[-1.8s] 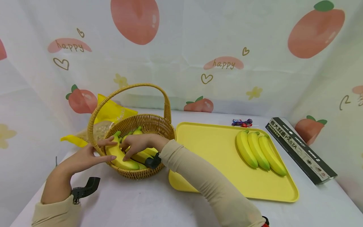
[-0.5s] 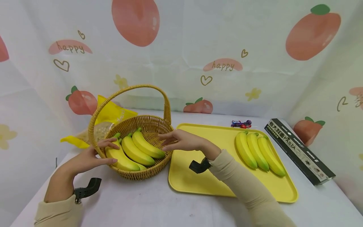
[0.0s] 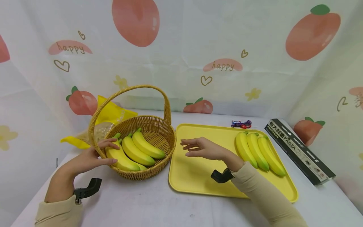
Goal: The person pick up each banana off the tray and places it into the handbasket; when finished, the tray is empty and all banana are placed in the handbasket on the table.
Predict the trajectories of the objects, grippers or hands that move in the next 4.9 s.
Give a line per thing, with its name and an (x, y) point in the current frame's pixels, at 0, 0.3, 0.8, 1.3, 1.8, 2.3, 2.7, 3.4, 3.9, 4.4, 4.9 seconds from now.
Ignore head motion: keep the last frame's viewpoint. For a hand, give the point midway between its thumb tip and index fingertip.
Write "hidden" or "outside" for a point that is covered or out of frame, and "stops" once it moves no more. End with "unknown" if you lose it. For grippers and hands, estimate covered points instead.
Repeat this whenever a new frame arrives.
yellow banana: (243, 149) (243, 149) (243, 149) (243, 149) (240, 149) (239, 149) (236, 149) (231, 148) (221, 146) (211, 143) (201, 143)
right hand: (181, 148) (195, 149) (221, 148) (239, 142) (238, 145) (239, 148) (236, 150) (233, 150) (223, 150) (213, 149) (204, 149)

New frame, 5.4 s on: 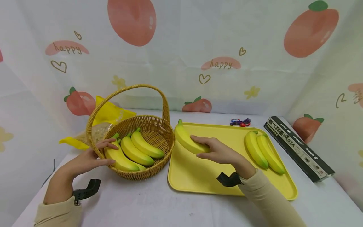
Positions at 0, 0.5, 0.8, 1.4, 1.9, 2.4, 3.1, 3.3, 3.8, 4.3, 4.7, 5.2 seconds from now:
yellow banana: (187, 141) (167, 138) (153, 137) (133, 143) (131, 152) stops
right hand: (191, 147) (170, 143) (156, 141) (134, 145) (130, 151) (132, 149) (153, 146) (164, 146) (185, 150) (205, 152) (221, 150) (238, 141)

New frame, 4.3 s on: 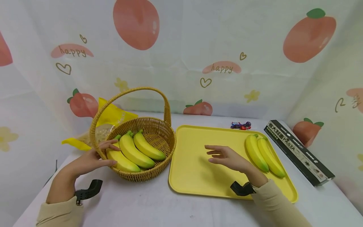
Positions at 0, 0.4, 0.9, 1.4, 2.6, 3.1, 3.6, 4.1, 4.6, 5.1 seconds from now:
yellow banana: (255, 153) (255, 153) (255, 153) (255, 153) (252, 153) (246, 152) (242, 152) (240, 151) (235, 148) (225, 146)
right hand: (205, 154) (221, 152) (239, 143) (249, 141) (249, 148) (245, 150) (242, 152) (241, 151) (236, 150) (226, 149)

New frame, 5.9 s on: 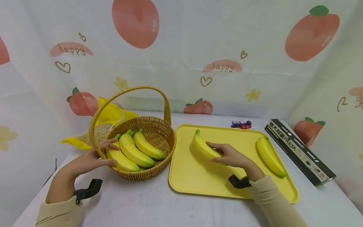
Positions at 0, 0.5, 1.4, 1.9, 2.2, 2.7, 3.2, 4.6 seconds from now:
yellow banana: (205, 148) (198, 147) (187, 144) (175, 143) (166, 143) (157, 143) (143, 140) (144, 146)
right hand: (206, 152) (200, 151) (189, 148) (178, 147) (169, 147) (159, 145) (144, 141) (142, 140)

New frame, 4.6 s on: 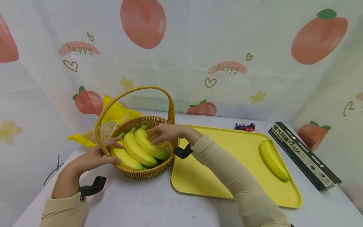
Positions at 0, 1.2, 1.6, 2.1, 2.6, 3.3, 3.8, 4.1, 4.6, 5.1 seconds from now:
right hand: (146, 139) (182, 147) (192, 154) (207, 160) (230, 156) (272, 150) (278, 152) (276, 155) (273, 158) (271, 159)

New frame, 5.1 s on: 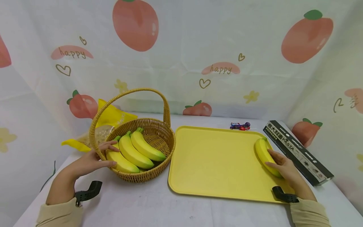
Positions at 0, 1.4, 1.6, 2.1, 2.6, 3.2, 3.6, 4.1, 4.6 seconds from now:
yellow banana: (265, 158) (262, 155) (259, 153) (252, 146) (239, 142) (225, 140) (213, 138) (200, 138) (189, 139)
right hand: (266, 156) (262, 155) (261, 154) (255, 149) (242, 146) (228, 144) (217, 143) (204, 144) (194, 144)

